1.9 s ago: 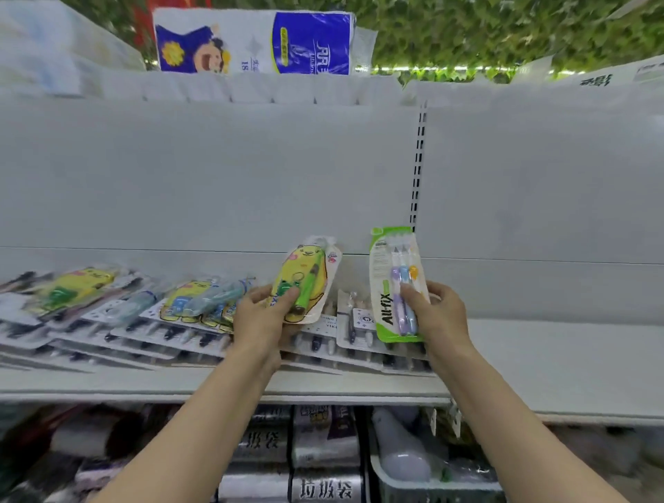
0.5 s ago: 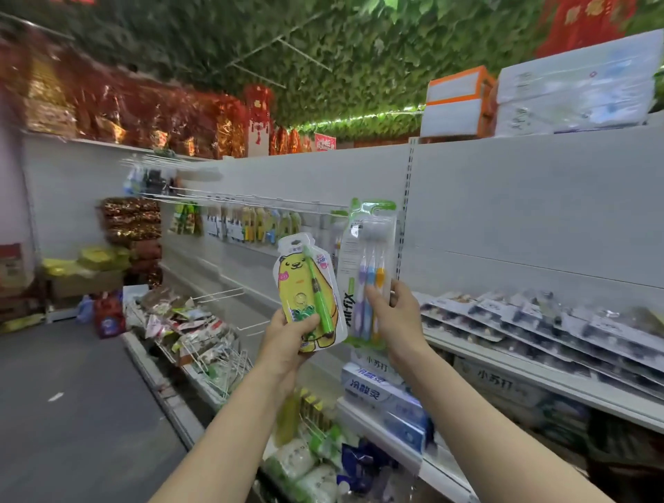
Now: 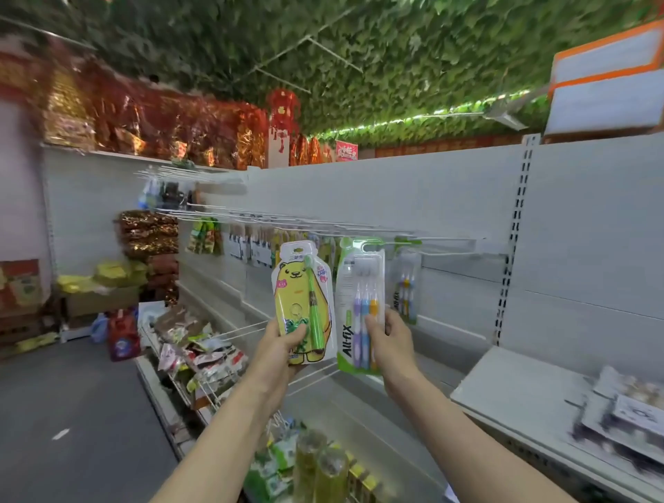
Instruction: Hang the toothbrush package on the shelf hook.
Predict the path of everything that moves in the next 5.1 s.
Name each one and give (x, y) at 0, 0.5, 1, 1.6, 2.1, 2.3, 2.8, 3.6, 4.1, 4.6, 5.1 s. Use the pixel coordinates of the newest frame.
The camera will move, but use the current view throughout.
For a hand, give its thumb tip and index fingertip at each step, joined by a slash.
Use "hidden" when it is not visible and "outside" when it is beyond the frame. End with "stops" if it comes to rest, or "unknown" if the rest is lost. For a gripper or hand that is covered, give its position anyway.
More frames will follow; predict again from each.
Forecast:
green All-fix toothbrush pack: (361, 306) (347, 291) (377, 285) (400, 283) (376, 272) stops
yellow bear pack with green toothbrush: (303, 303) (289, 286) (313, 291) (324, 285) (282, 277) (262, 269) (255, 259) (309, 256) (306, 255) (286, 252) (286, 252)
left hand: (307, 329)/(305, 311) (286, 309)/(293, 294) (308, 313)/(315, 304) (320, 307)/(325, 299) (278, 297)/(286, 289) (259, 290)/(268, 282) (250, 274)/(257, 268) (306, 272)/(310, 272) (304, 271)/(306, 272) (256, 276)/(264, 259) (225, 307)/(250, 285)
right hand: (368, 316)/(363, 316) (342, 298)/(339, 297) (370, 292)/(370, 292) (390, 292)/(395, 294) (303, 261)/(305, 266) (279, 255)/(279, 259) (273, 242)/(276, 245) (321, 244)/(322, 246) (319, 242)/(320, 247) (273, 268)/(288, 263) (230, 310)/(258, 295)

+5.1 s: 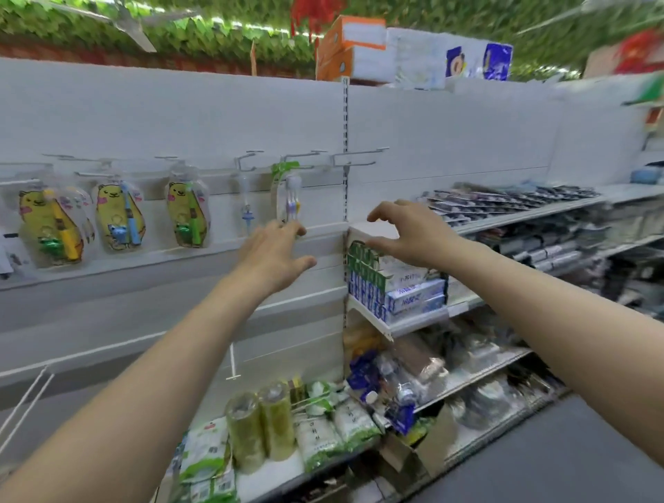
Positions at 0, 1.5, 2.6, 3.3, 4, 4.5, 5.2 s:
white six-piece toothbrush pack: hidden hidden (578, 184) (585, 180) (591, 159) (611, 148) (593, 162)
yellow bear pack with green toothbrush: hidden (546, 183) (546, 183) (547, 182) (533, 177) (548, 171) (559, 194)
left hand: (316, 256)/(304, 229) (589, 183)/(578, 175) (580, 183)/(563, 187) (581, 174)/(564, 175) (550, 172)/(550, 173) (574, 168)/(571, 169) (609, 192)/(605, 194)
right hand: (366, 239)/(370, 217) (609, 180)/(608, 176) (590, 183)/(582, 185) (589, 180)/(581, 181) (592, 161)/(589, 159) (608, 153)/(609, 149) (599, 169)/(590, 163)

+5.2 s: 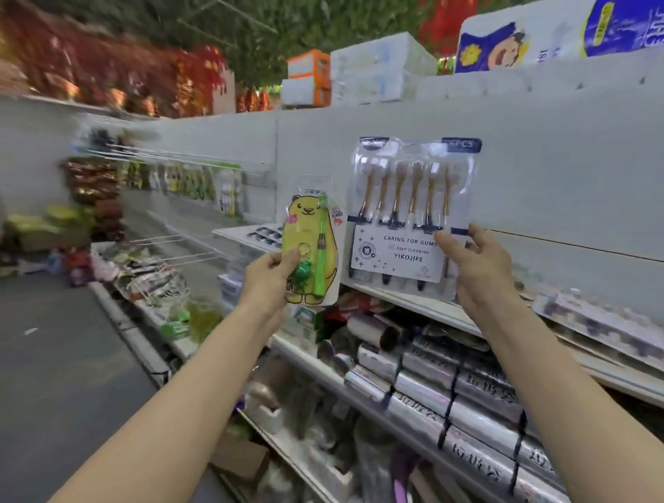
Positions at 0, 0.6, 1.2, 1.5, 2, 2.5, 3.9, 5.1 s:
white six-piece toothbrush pack: (411, 216) (178, 192) (101, 172) (85, 178) (89, 172) (105, 170) (139, 171) (131, 169)
yellow bear pack with green toothbrush: (312, 244) (121, 206) (58, 185) (51, 188) (63, 178) (86, 173) (120, 173) (125, 181)
left hand: (297, 254)/(302, 258) (91, 210)/(95, 214) (38, 185)/(41, 188) (32, 187)/(36, 190) (47, 175)/(49, 177) (73, 172)/(75, 174) (111, 174)/(112, 175) (121, 185)/(125, 189)
right hand: (434, 237)/(446, 223) (186, 201)/(201, 198) (108, 179)/(114, 176) (91, 181)/(97, 180) (93, 176)/(98, 174) (108, 173)/(112, 171) (138, 176)/(145, 175) (121, 171)/(125, 173)

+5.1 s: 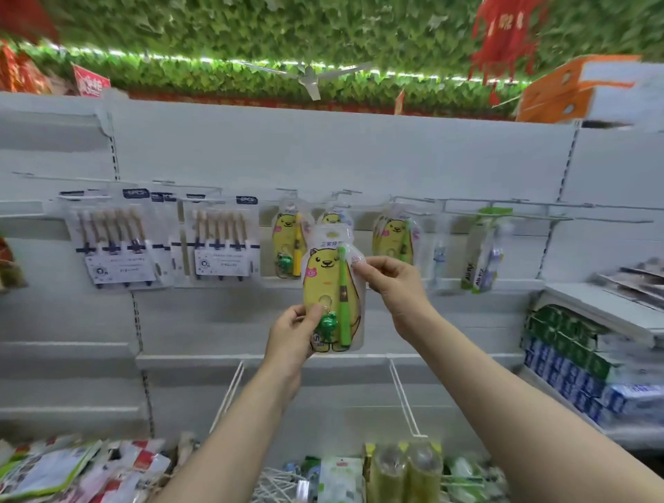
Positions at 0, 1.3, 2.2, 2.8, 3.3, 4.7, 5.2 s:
yellow bear pack with green toothbrush: (333, 288) (415, 259) (401, 248) (411, 240) (411, 240) hidden hidden
left hand: (322, 305)/(323, 310) (402, 277)/(399, 277) (392, 267)/(389, 266) (468, 263)/(454, 242) outside outside outside
right hand: (355, 266)/(355, 267) (436, 238)/(438, 241) (421, 233)/(422, 237) (525, 256)/(524, 242) outside outside outside

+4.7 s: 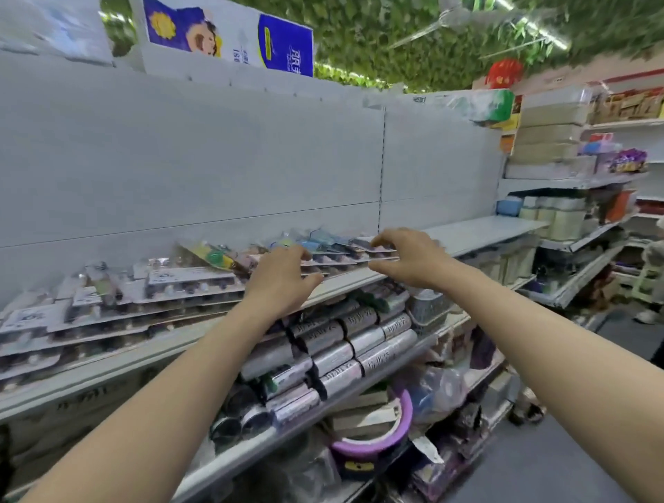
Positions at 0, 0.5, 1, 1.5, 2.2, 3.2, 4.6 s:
white six-piece toothbrush pack: hidden (366, 250) (366, 250) (366, 250) (378, 249) (389, 232) outside
white six-piece toothbrush pack: hidden (391, 250) (391, 250) (391, 250) (410, 252) (422, 229) outside
left hand: (322, 274)/(309, 258) (370, 233)/(355, 226) (385, 231)/(363, 233) (396, 234)/(370, 240) (418, 240)/(386, 234) (436, 232)/(403, 228) unknown
right hand: (369, 265)/(373, 245) (408, 229)/(409, 221) (413, 230)/(415, 228) (420, 236)/(417, 235) (449, 236)/(453, 236) (471, 229)/(466, 223) (106, 322)/(111, 290)

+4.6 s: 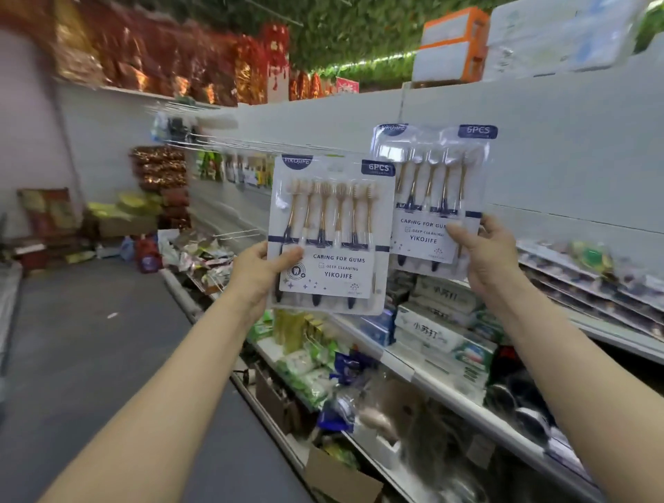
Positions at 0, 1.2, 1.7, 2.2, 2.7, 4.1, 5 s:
white six-piece toothbrush pack: (332, 233) (115, 176) (138, 176) (170, 169) (193, 171) (209, 165) (227, 168)
white six-piece toothbrush pack: (431, 200) (178, 166) (187, 170) (217, 166) (239, 172) hidden hidden
left hand: (300, 253)/(296, 246) (94, 180)/(94, 179) (121, 176)/(123, 177) (152, 168)/(156, 169) (171, 169)/(175, 168) (185, 165)/(188, 165) (204, 170)/(207, 169)
right hand: (447, 227)/(458, 213) (165, 169)/(168, 163) (173, 172)/(178, 168) (197, 168)/(202, 165) (208, 170)/(214, 168) (193, 145)/(197, 144) (212, 149)/(217, 149)

